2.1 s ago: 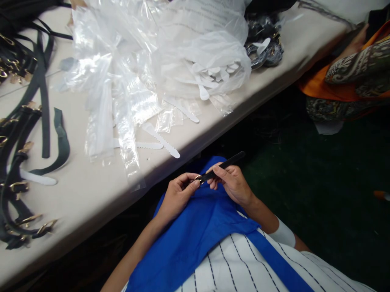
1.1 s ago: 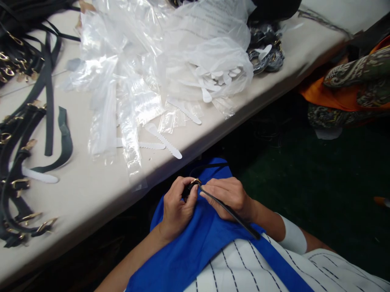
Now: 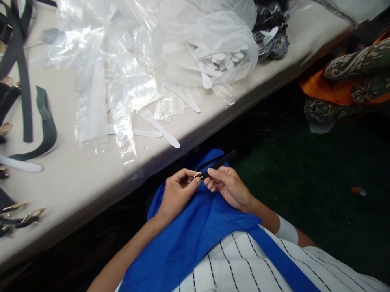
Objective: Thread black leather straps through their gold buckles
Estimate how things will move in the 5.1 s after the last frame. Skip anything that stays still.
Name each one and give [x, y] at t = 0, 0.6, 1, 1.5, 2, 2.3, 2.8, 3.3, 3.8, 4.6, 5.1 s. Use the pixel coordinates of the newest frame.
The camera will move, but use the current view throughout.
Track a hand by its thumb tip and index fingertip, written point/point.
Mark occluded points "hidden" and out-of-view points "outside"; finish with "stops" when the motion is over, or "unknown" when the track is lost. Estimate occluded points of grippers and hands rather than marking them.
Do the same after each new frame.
black leather strap with gold buckle: [202, 176] [200, 175] [196, 178] [194, 182] [194, 184] [194, 187] [192, 189] [192, 187] [193, 189] [183, 179] [182, 180]
left hand: [203, 178]/[200, 178] [200, 178]/[198, 178] [195, 179]/[194, 179] [195, 182]/[195, 182] [197, 184]/[196, 180] [196, 187]/[197, 183] [195, 189]/[195, 181] [194, 188]/[195, 181] [195, 190]/[196, 183] [185, 179]/[182, 162] [181, 182]/[183, 165]
right hand: [208, 169]/[206, 179] [206, 174]/[205, 178] [202, 184]/[200, 186] [199, 189]/[197, 192] [199, 190]/[197, 193] [198, 194]/[198, 197] [198, 197]/[199, 204] [196, 198]/[198, 205] [197, 199]/[198, 206] [192, 178]/[185, 164] [186, 191]/[172, 172]

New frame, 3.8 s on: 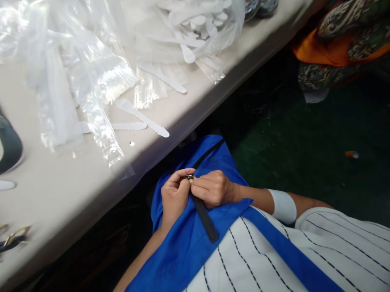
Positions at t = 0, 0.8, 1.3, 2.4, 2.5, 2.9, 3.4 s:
black leather strap with gold buckle: [191, 178] [177, 170] [175, 171] [189, 173] [193, 174] [197, 186] [199, 189]
left hand: [192, 179]/[193, 172] [179, 170]/[173, 153] [173, 174]/[174, 155] [186, 176]/[183, 179] [190, 179]/[186, 185] [195, 189]/[192, 195] [198, 192]/[194, 197]
right hand: [195, 189]/[198, 195] [187, 167]/[177, 154] [181, 183]/[164, 165] [193, 175]/[186, 173] [197, 178]/[192, 176] [201, 192]/[195, 187] [203, 197]/[195, 192]

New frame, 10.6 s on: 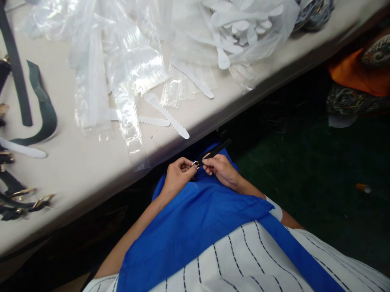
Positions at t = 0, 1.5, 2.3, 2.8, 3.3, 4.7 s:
black leather strap with gold buckle: [198, 163] [196, 172] [190, 175] [186, 176] [187, 180] [180, 171]
left hand: [200, 166]/[194, 168] [196, 173]/[195, 172] [191, 175]/[190, 180] [186, 179]/[186, 179] [186, 181]/[188, 182] [181, 171]/[183, 170]
right hand: [203, 160]/[204, 164] [198, 180]/[197, 181] [193, 181]/[192, 185] [188, 184]/[190, 189] [189, 189]/[189, 192] [187, 180]/[180, 178]

